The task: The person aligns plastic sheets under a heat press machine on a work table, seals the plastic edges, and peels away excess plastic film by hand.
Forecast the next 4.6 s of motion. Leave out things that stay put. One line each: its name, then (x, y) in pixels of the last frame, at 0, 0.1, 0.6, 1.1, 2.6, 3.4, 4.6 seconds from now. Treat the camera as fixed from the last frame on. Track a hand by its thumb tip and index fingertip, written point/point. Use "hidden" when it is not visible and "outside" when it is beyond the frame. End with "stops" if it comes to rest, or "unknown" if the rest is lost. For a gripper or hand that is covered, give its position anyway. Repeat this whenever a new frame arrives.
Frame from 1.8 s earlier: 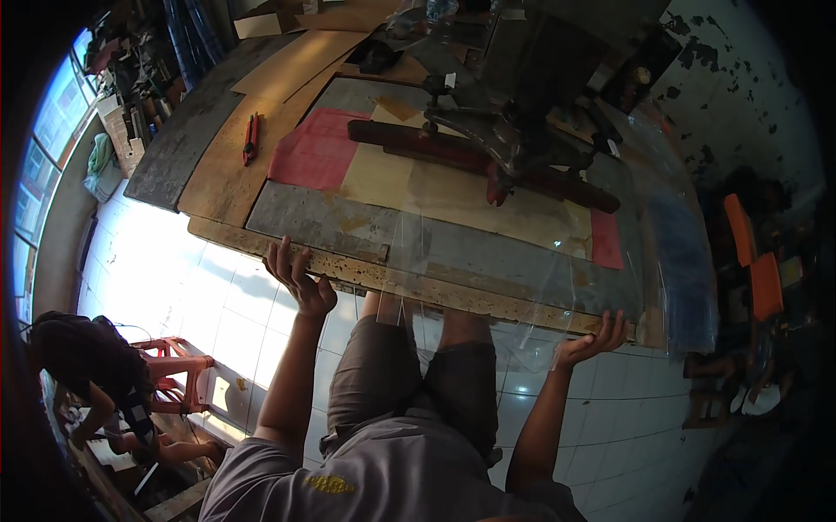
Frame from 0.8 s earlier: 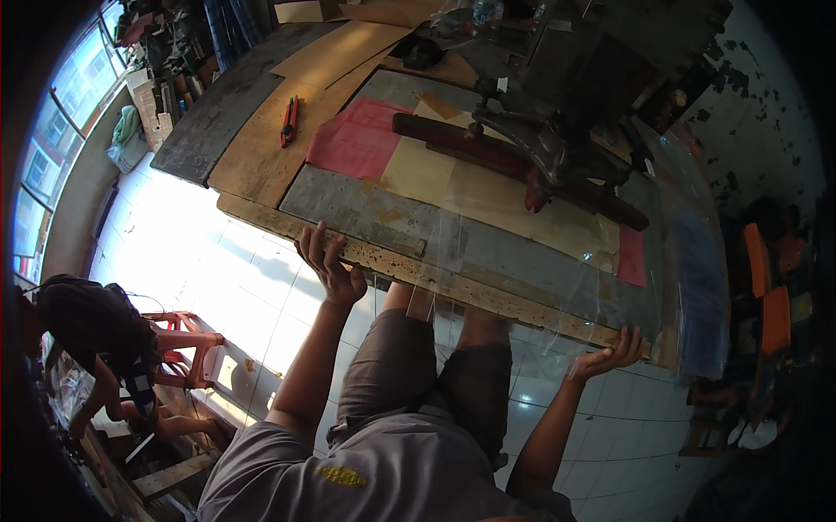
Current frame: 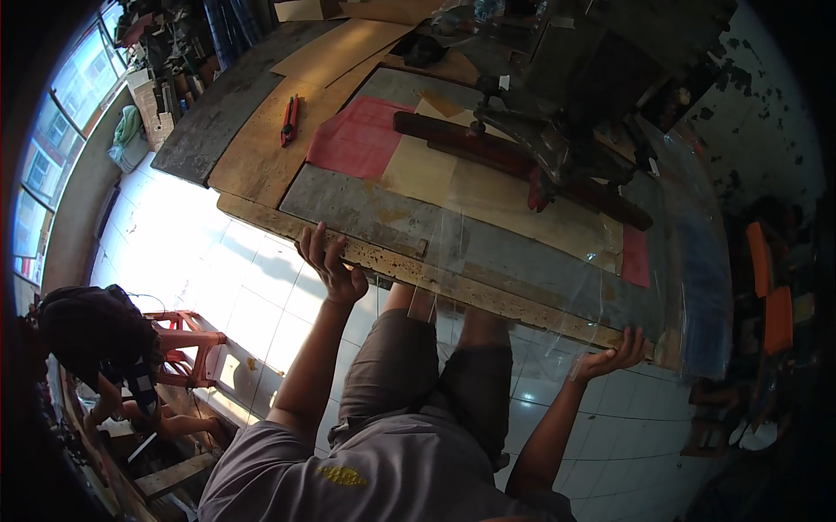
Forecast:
clear plastic sheet: (520, 268) (520, 268) (520, 268) (520, 268) (525, 297) (507, 290) (516, 267)
left hand: (358, 265)/(340, 236) (356, 264)/(339, 237) (356, 265)/(339, 238) (361, 261)/(343, 234) (468, 247)/(456, 224) (423, 205)/(427, 201) (451, 174)/(450, 170)
right hand: (615, 354)/(630, 327) (614, 352)/(630, 327) (615, 352)/(630, 327) (620, 348)/(631, 324) (637, 290)/(632, 279) (612, 294)/(609, 291) (607, 243)/(600, 223)

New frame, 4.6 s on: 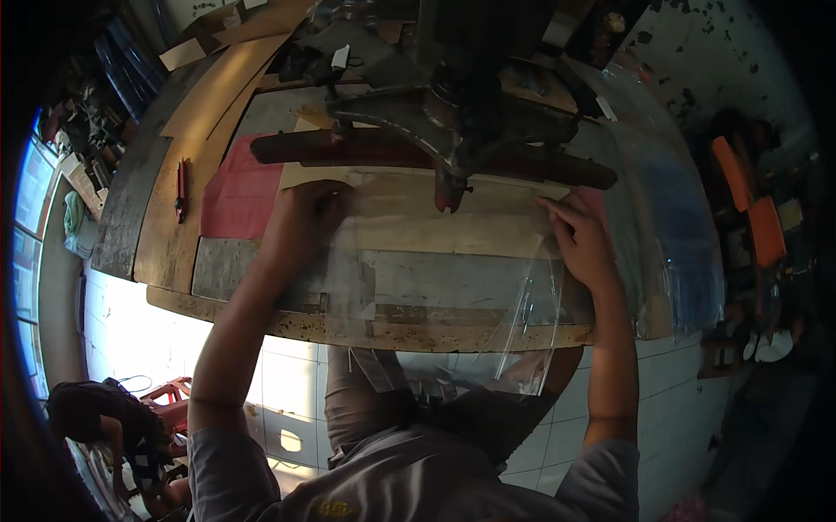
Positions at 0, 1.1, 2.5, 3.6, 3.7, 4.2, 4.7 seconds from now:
left hand: (344, 198)/(345, 192) (342, 201)/(345, 190) (342, 204)/(345, 190) (298, 318)/(283, 290) (303, 333)/(280, 303) (306, 327)/(279, 307) (308, 326)/(278, 305)
right hand: (555, 219)/(540, 198) (558, 213)/(544, 195) (559, 210)/(544, 193) (585, 279)/(585, 267) (592, 276)/(592, 267) stops

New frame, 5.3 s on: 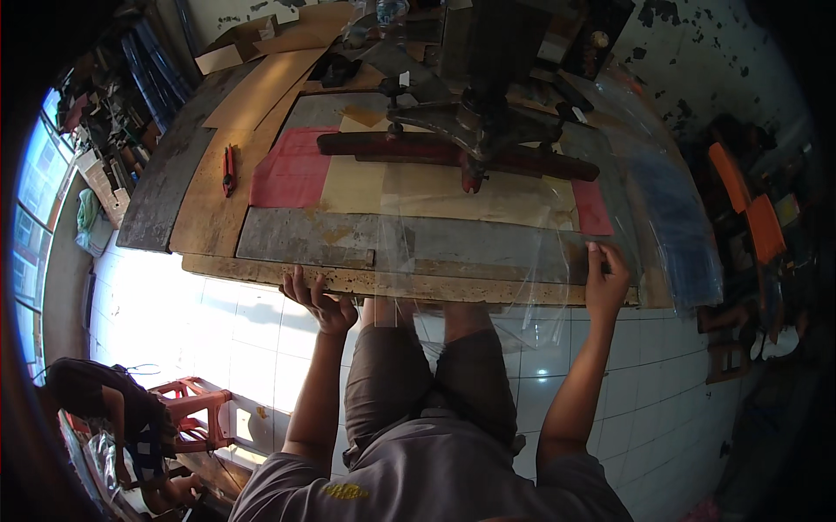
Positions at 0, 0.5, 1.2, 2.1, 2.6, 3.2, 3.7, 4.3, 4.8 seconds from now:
clear plastic sheet: (479, 256) (488, 246) (483, 268) (476, 276) (473, 280) (474, 279) (475, 281) (474, 278) (505, 272)
left hand: (343, 295)/(319, 273) (349, 292)/(325, 272) (344, 260)/(325, 232) (384, 226)/(381, 216) (385, 227)/(381, 216) (389, 228)/(379, 201) (395, 234)/(390, 198) (394, 234)/(380, 189) (407, 275)/(385, 240)
right hand: (593, 246)/(592, 247) (569, 216)/(576, 211) (594, 239)/(591, 234) (586, 245)/(583, 239) (573, 252)/(568, 237) (578, 249)/(576, 231) (582, 247)/(581, 230) (584, 247)/(586, 231) (629, 266)/(630, 255)

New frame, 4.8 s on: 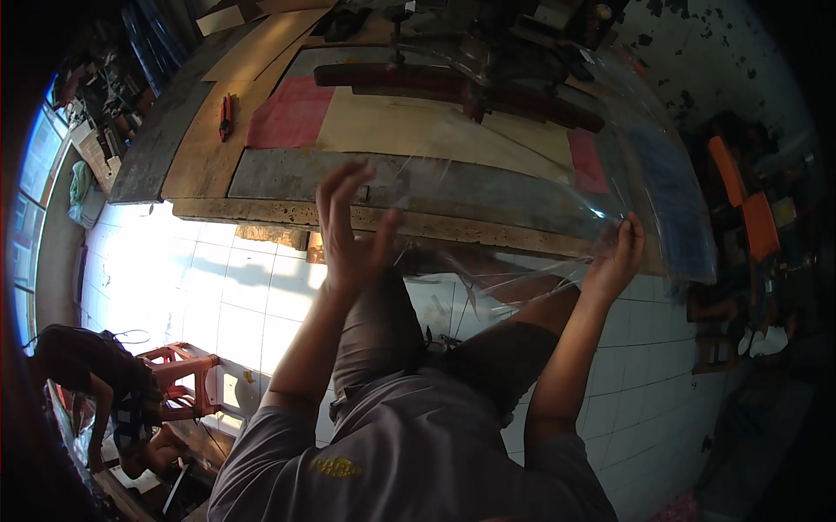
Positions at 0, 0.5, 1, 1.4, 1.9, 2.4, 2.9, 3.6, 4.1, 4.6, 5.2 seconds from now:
clear plastic sheet: (499, 222) (551, 270) (545, 280) (528, 272) (503, 287) (519, 285) (518, 277) (523, 270) (519, 267) (579, 302) (560, 350)
left hand: (400, 211)/(379, 170) (492, 323)/(482, 288) (481, 381)/(503, 369) (494, 390)/(501, 384) (518, 381)/(522, 367) (548, 358)/(544, 355) (560, 355)/(570, 344) (566, 341)/(578, 331) (556, 344)/(572, 318) (488, 296)/(495, 263) (500, 256)/(506, 211)
right hand: (626, 222)/(627, 212) (673, 299)/(676, 286) (666, 324)/(672, 307) (616, 349)/(642, 308) (550, 353)/(559, 341) (501, 387)/(572, 312) (550, 354)/(576, 326) (560, 342)/(583, 316) (573, 330)/(582, 317) (676, 359)/(664, 347) (724, 322)/(708, 318)

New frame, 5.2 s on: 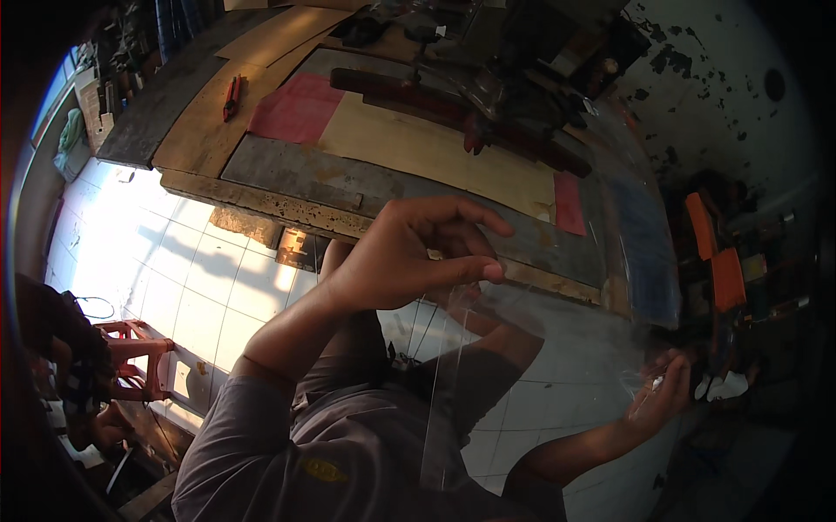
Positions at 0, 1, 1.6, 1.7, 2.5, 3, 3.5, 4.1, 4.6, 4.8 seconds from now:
clear plastic sheet: (529, 372) (479, 312) (443, 256) stops
left hand: (489, 276)/(499, 237) (501, 292)/(505, 271) (445, 198)/(452, 181) (446, 201)/(452, 178) (445, 208)/(437, 156) (445, 205)/(436, 153) (447, 205)/(439, 159) stops
right hand: (684, 360)/(669, 357) (530, 293)/(527, 287) (500, 215)/(497, 208) (503, 217)/(501, 208) (495, 227)/(507, 195) (494, 229)/(506, 197) (492, 230)/(503, 202) stops

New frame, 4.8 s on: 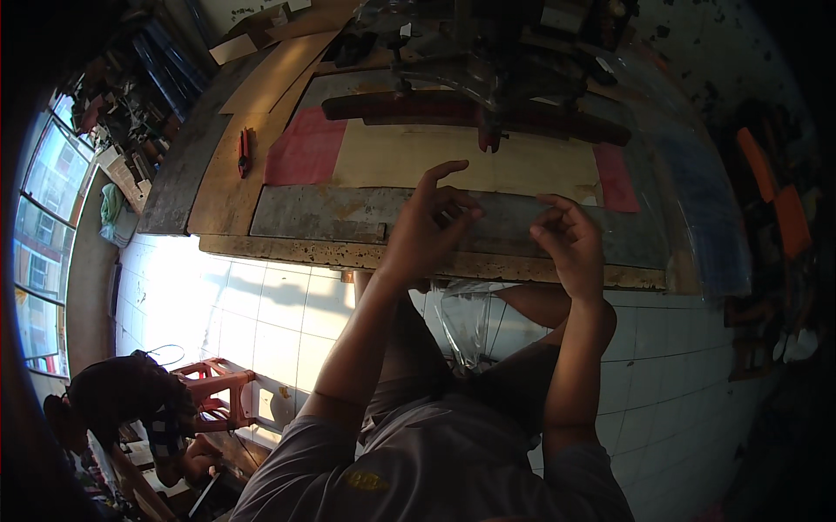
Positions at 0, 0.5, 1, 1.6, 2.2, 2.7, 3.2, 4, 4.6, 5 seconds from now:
left hand: (477, 216)/(460, 167) (475, 217)/(461, 168) (470, 213)/(466, 176) (468, 206)/(468, 177) (479, 221)/(480, 202) (473, 212)/(469, 178) (463, 195)/(452, 164) (473, 207)/(467, 177) (479, 216)/(480, 171) (478, 215)/(482, 192)
right hand: (534, 230)/(536, 200) (533, 231)/(537, 203) (531, 231)/(536, 207) (540, 220)/(537, 214) (548, 213)/(545, 211) (538, 219)/(538, 202) (518, 240)/(523, 220) (526, 227)/(530, 211) (529, 220)/(529, 204) (538, 218)/(534, 204)

